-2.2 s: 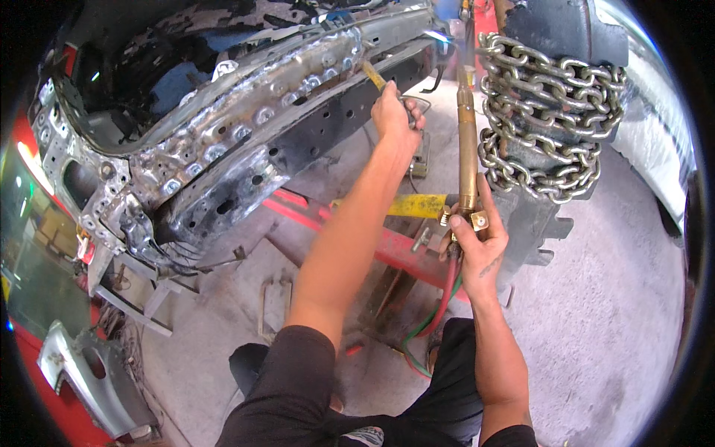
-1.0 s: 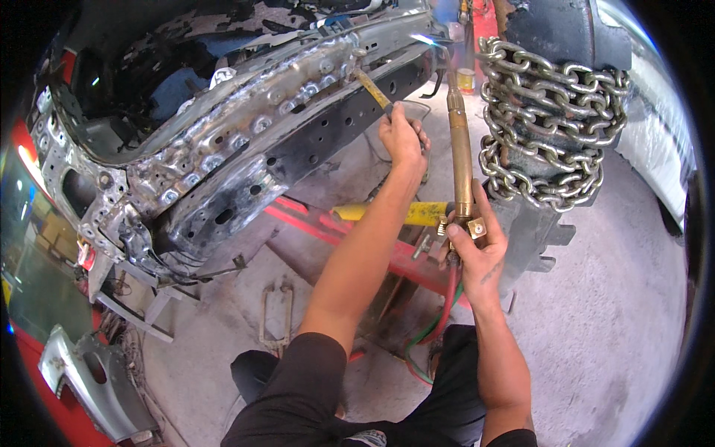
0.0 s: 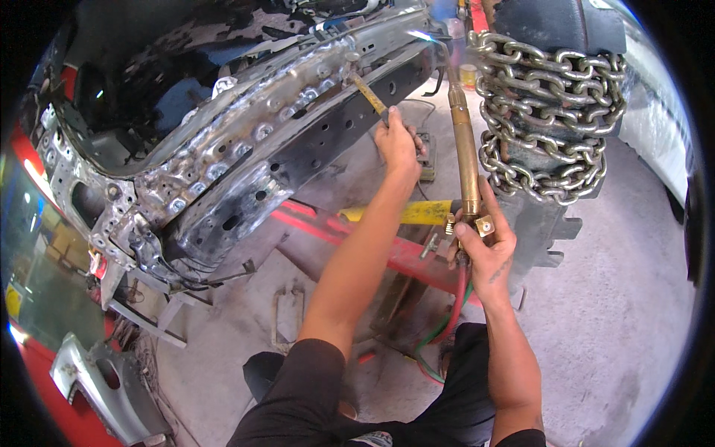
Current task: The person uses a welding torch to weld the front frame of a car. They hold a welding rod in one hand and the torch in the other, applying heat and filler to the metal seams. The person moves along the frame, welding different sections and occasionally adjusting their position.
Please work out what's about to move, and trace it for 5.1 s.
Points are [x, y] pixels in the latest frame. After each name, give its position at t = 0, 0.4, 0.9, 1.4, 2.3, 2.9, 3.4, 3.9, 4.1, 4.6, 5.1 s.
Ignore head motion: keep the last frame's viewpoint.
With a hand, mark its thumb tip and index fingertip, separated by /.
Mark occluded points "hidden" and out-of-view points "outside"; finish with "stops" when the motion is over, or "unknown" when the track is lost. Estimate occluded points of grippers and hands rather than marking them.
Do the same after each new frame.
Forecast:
brass welding torch: [465, 149] [466, 145] [463, 144] [456, 140] [452, 148] [451, 140] [446, 147] [455, 145] [453, 145] [445, 145] [440, 146]
left hand: [392, 110]/[400, 122] [393, 107]/[403, 119] [383, 103]/[394, 119] [379, 99]/[390, 114] [391, 101]/[396, 116] [390, 96]/[396, 111] [383, 110]/[389, 126] [385, 102]/[395, 117] [380, 98]/[391, 113] [377, 100]/[390, 115] [375, 109]/[388, 124]
right hand: [458, 226]/[479, 182] [461, 224]/[481, 180] [460, 228]/[476, 181] [456, 229]/[473, 177] [451, 235]/[465, 188] [455, 234]/[469, 182] [449, 237]/[464, 185] [455, 235]/[471, 182] [457, 238]/[472, 184] [449, 240]/[462, 186] [445, 239]/[459, 186]

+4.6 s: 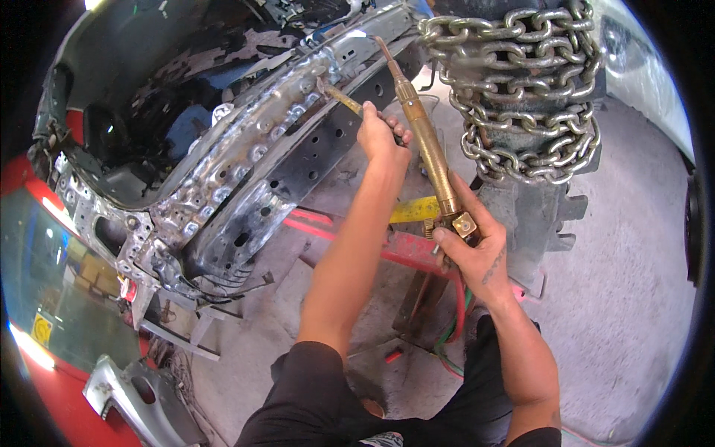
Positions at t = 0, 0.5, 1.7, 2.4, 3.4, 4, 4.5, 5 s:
brass welding torch: [423, 141] [419, 143] [424, 145] [422, 144] [430, 146] [417, 148] [415, 147] [410, 148]
left hand: [361, 105]/[377, 118] [362, 115]/[377, 127] [380, 114]/[388, 128] [370, 114]/[383, 126] [389, 107]/[397, 119] [383, 101]/[390, 110] [382, 102]/[389, 111] [379, 106]/[383, 113]

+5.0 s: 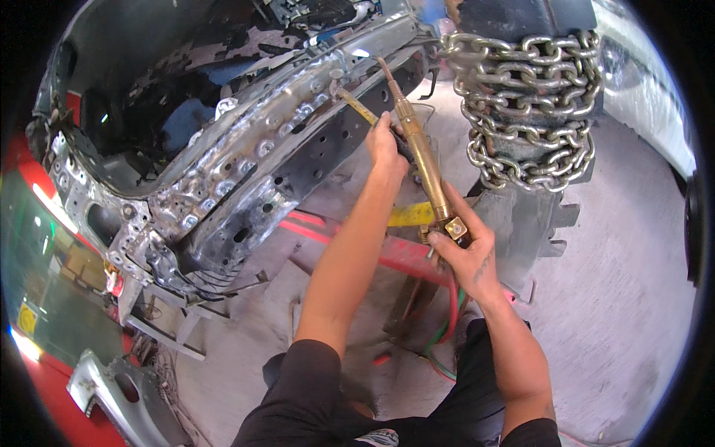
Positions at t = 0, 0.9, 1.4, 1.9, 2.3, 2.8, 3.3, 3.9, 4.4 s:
yellow-handled hammer: [361, 108] [352, 114] [350, 113] [353, 108] [353, 107] [355, 115] [355, 117] [360, 120] [361, 131]
left hand: [386, 111]/[389, 118] [363, 120]/[373, 127] [356, 124]/[370, 133] [359, 112]/[378, 127] [356, 115]/[373, 126] [363, 127]/[376, 138] [379, 137]/[378, 147] [381, 150]/[376, 153] [379, 168]/[373, 169]
right hand: [434, 239]/[443, 189] [431, 230]/[439, 181] [423, 222]/[426, 176] [434, 212]/[434, 167] [434, 210]/[431, 167] [427, 216]/[425, 174] [431, 222]/[433, 179] [437, 219]/[446, 176] [426, 225]/[437, 182]

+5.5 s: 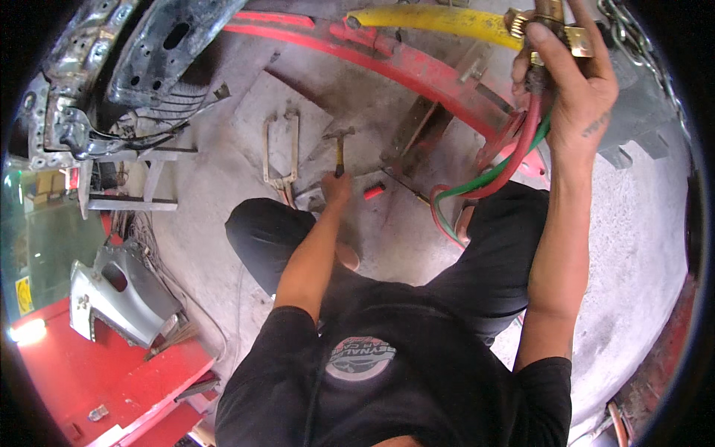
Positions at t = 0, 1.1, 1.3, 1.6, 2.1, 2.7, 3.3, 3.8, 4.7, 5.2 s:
brass welding torch: [549, 17] [576, 79] [582, 77] [567, 55] [544, 9] [532, 11] hidden hidden hidden hidden
yellow-handled hammer: [340, 154] [373, 140] [374, 139] [369, 140] [363, 144] [306, 166] [387, 98] hidden hidden hidden
left hand: [346, 176]/[340, 179] [385, 153]/[376, 160] [388, 155]/[381, 157] [387, 151]/[383, 155] [378, 155]/[378, 156] [337, 173]/[339, 176] [400, 178]/[374, 201] unknown
right hand: [543, 29]/outside [572, 73]/[561, 55] [585, 74]/[585, 61] [566, 62]/[575, 54] [520, 29]/[561, 13] [515, 87]/[552, 54] unknown

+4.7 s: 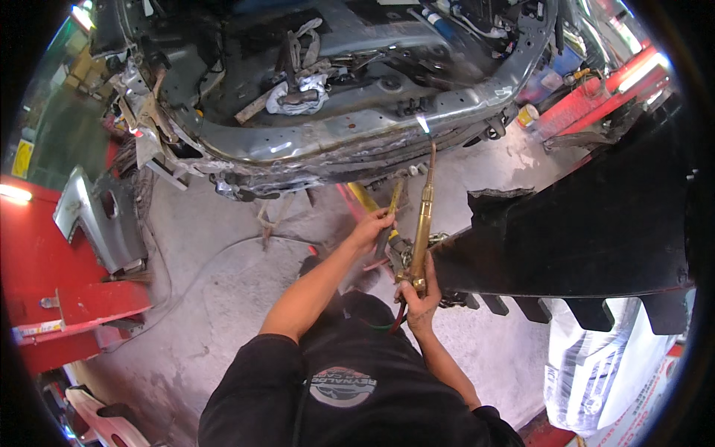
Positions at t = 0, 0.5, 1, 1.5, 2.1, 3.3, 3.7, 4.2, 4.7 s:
brass welding torch: [423, 226] [427, 227] [424, 211] [428, 222] [425, 211] [422, 221] [422, 225] [434, 203] [436, 196]
yellow-handled hammer: [394, 199] [389, 198] [352, 100] [354, 102] [350, 95] hidden hidden hidden hidden
long steel pry bar: hidden hidden hidden hidden hidden hidden [463, 73] outside outside
left hand: [395, 215]/[399, 214] [386, 219]/[387, 209] [351, 124]/[346, 117] [348, 115]/[343, 112] [346, 104]/[342, 99] [466, 70]/[473, 64] [461, 65]/[465, 61] outside outside
right hand: [405, 285]/[426, 252] [406, 283]/[431, 253] [398, 269]/[425, 242] [403, 268]/[428, 243] [400, 253]/[426, 234] [397, 247]/[421, 242] [395, 244]/[418, 242] [407, 228]/[430, 229] [409, 221]/[434, 217]

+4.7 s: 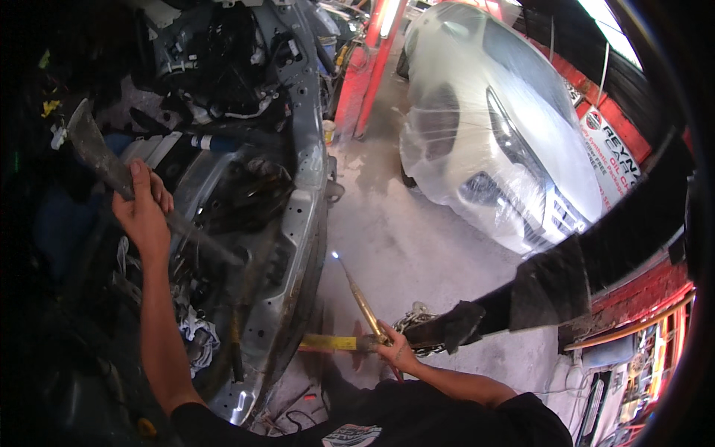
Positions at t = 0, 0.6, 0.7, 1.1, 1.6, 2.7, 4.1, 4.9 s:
brass welding torch: [365, 310] [364, 315] [364, 320] [376, 315] [391, 329] [392, 337] [387, 332] [393, 331]
long steel pry bar: [151, 201] [224, 336] [232, 349] [330, 378] [356, 371] [339, 376] [331, 382] [349, 356]
left hand: [138, 160]/[150, 168] [198, 303]/[217, 290] [218, 340]/[241, 324] [331, 366]/[330, 367] [356, 358]/[357, 361] [326, 352]/[334, 355] [326, 361]/[330, 364] [350, 342]/[348, 341]
right hand: [374, 347]/[379, 321] [381, 356]/[381, 329] [382, 359]/[379, 331] [404, 365]/[399, 332] [420, 375]/[411, 342] stops

